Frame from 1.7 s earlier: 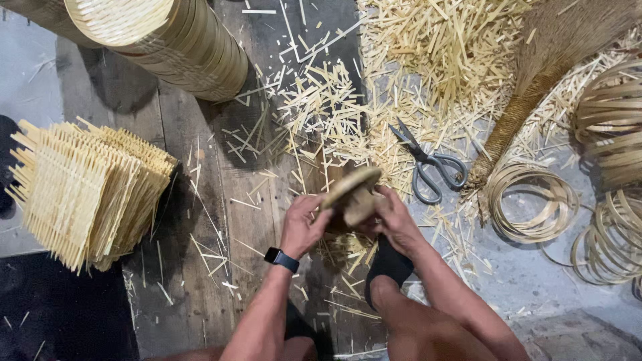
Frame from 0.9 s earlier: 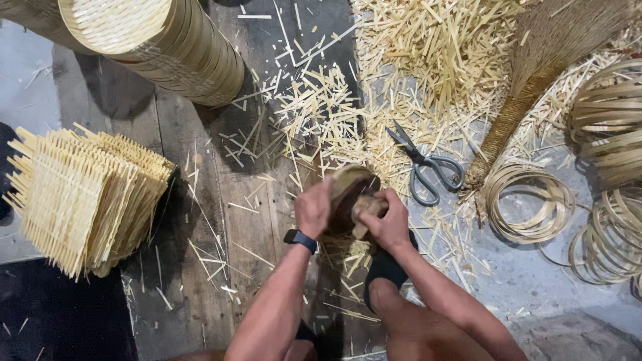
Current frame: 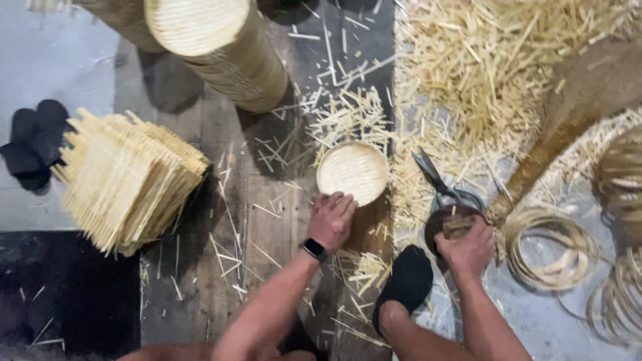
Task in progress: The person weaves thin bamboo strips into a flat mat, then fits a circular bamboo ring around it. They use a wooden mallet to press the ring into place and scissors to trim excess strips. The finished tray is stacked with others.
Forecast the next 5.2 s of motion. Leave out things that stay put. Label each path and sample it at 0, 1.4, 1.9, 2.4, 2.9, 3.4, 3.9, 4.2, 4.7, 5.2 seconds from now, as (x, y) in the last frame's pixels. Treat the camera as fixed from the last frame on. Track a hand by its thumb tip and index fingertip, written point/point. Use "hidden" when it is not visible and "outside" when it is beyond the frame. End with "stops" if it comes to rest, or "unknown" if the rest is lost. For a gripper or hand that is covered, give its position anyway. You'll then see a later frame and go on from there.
round woven bamboo tray: (352, 173) outside outside outside outside outside outside outside hidden hidden
round wooden mold with block handle: (454, 230) (450, 224) hidden hidden hidden hidden hidden hidden (452, 212) (452, 212)
tall stack of bamboo trays: (226, 50) (226, 50) (238, 44) (217, 38) (206, 5) (207, 1) outside outside outside outside
left hand: (347, 217)/(354, 202) (294, 139)/(276, 132) (272, 116)/(231, 103) (249, 104)/(225, 98) (242, 64)/(209, 58) (240, 62)/(197, 47) outside outside outside (92, 288)/(78, 261)
right hand: (442, 233)/(476, 217) (441, 233)/(483, 212) (299, 135)/(306, 78) (244, 93)/(240, 51) (227, 48)/(231, 4) (235, 45)/outside outside outside (309, 5)/outside outside

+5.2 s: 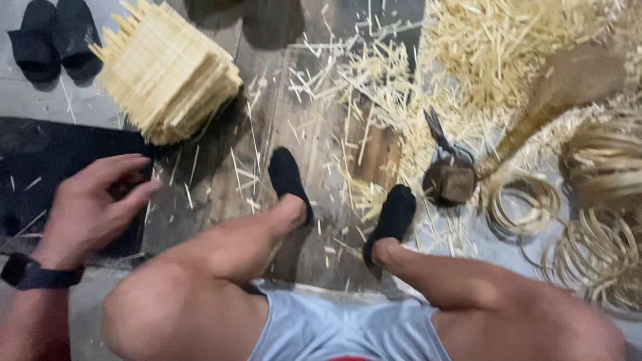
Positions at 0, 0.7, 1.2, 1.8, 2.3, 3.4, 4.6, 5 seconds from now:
round wooden mold with block handle: (450, 182) (450, 182) (459, 186) (390, 158) (372, 153) (374, 153) hidden hidden
square woven bamboo mat: (152, 65) (152, 65) (152, 65) (152, 65) (152, 65) (92, 16) (364, 154) (364, 155)
left hand: (157, 188)/(142, 160) (129, 266)/(122, 244) (468, 304)/(474, 241) (374, 151)/(369, 144) (323, 118)/(312, 117) (79, 55)/(78, 61) (333, 163)/(326, 158) (335, 162)/(328, 158)
right hand: (526, 320)/(532, 320) (452, 255)/(469, 247) (439, 198)/(477, 185) (436, 154)/(402, 154) (387, 161)/(384, 158) (397, 186)/(393, 186) (390, 163)/(393, 158) (389, 165)/(397, 164)

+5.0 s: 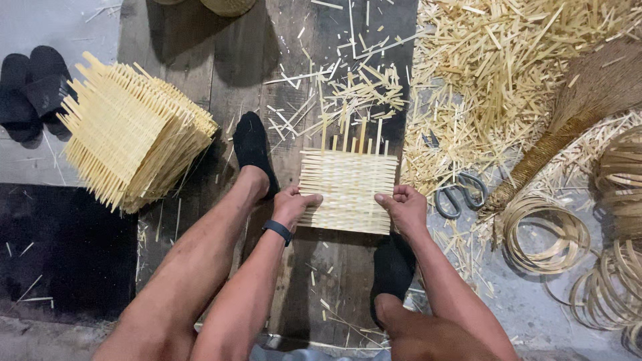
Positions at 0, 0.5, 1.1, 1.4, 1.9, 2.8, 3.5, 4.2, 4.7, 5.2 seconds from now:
thin bamboo ring: hidden hidden hidden (549, 230) (562, 219) (358, 267) (346, 177) (343, 206) (347, 187) (347, 182)
left hand: (319, 197)/(312, 192) (344, 218)/(342, 226) (339, 221)/(340, 229) (348, 233)/(349, 237) (490, 261)/(487, 232) (354, 186)/(372, 230) (284, 149)/(302, 171) (290, 160)/(291, 183) (310, 177)/(306, 173) (315, 176)/(311, 173)
right hand: (377, 197)/(387, 194) (380, 195)/(391, 191) (455, 198)/(455, 190) (583, 255)/(600, 266) (572, 226)/(572, 211) (351, 238)/(358, 224) (446, 180)/(409, 176) (401, 189)/(392, 193) (378, 178)/(380, 176) (380, 178)/(385, 174)

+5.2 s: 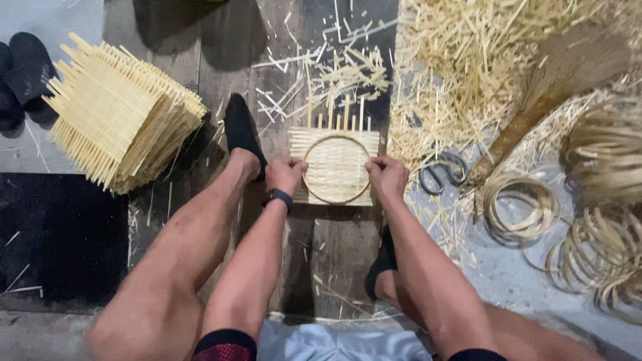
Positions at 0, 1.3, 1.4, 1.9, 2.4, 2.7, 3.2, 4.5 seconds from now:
square woven bamboo mat: (334, 165) (334, 165) (334, 165) (346, 171) (345, 170) (339, 175) (335, 179) (341, 171)
left hand: (304, 164)/(300, 162) (307, 164)/(301, 162) (312, 151)/(305, 145) (339, 141)/(337, 134) (337, 139)/(337, 135) (332, 136)/(333, 138) (327, 135)/(322, 135) (280, 176)/(277, 173)
right hand: (369, 164)/(374, 160) (368, 165)/(375, 163) (352, 181)/(359, 190) (336, 202)/(336, 214) (333, 204)/(335, 214) (342, 144)/(349, 133) (335, 131)/(338, 124) (342, 206)/(340, 190)

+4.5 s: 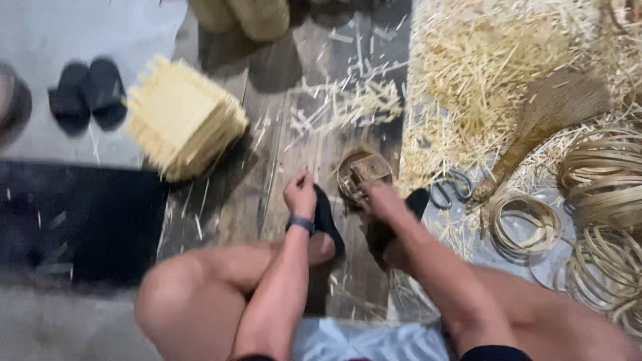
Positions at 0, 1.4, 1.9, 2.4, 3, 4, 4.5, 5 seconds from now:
round wooden mold with block handle: (364, 178) (379, 166) (378, 165) (381, 163) (385, 161) (390, 168) (385, 166) (383, 163)
square woven bamboo mat: (361, 172) (377, 146) (376, 145) (380, 141) (382, 139) (389, 146) stops
thin bamboo ring: (364, 178) (380, 164) (377, 164) (381, 160) (385, 159) (389, 166) (385, 165) (381, 161)
large metal scissors: (443, 180) (443, 176) (452, 185) (454, 215) (431, 197) (418, 173) stops
left hand: (308, 174)/(306, 173) (386, 179)/(367, 158) (386, 184)/(368, 152) (393, 182)/(368, 149) (402, 177)/(370, 150) (388, 187)/(388, 148) (391, 183)/(375, 147) (383, 183)/(386, 147)
right hand: (361, 202)/(360, 188) (435, 189)/(448, 179) (458, 195)/(455, 190) (458, 222)/(458, 219) (429, 207)/(444, 200) (426, 184)/(438, 180) (422, 178)/(436, 180) (433, 184)/(437, 181)

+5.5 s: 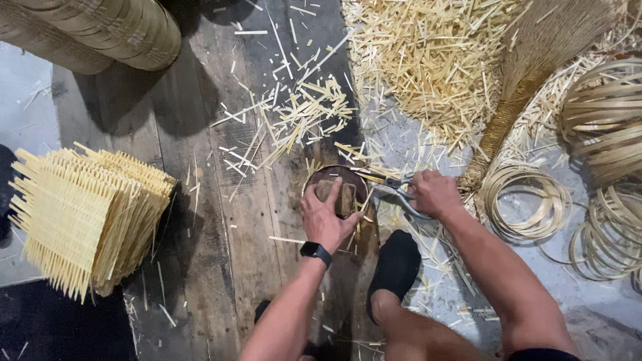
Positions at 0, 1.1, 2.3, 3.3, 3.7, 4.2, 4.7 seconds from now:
round wooden mold with block handle: (336, 197) (334, 203) (333, 206) (333, 210) (334, 212) (344, 222) (344, 222)
thin bamboo ring: (335, 195) (333, 202) (333, 205) (331, 209) (332, 211) (344, 217) (344, 221)
large metal scissors: (391, 185) (373, 184) (383, 188) (381, 189) (401, 177) (416, 173) (416, 173)
left hand: (354, 218)/(340, 180) (346, 225)/(337, 181) (352, 222)/(314, 187) (347, 232)/(330, 190) (342, 235)/(334, 190) (332, 192)/(329, 189) (307, 205)/(304, 213)
right hand: (404, 194)/(418, 182) (393, 190)/(404, 188) (397, 202)/(410, 197) (387, 203)/(403, 186) (402, 190)/(420, 185) (366, 199)/(368, 196) (395, 199)/(393, 195)

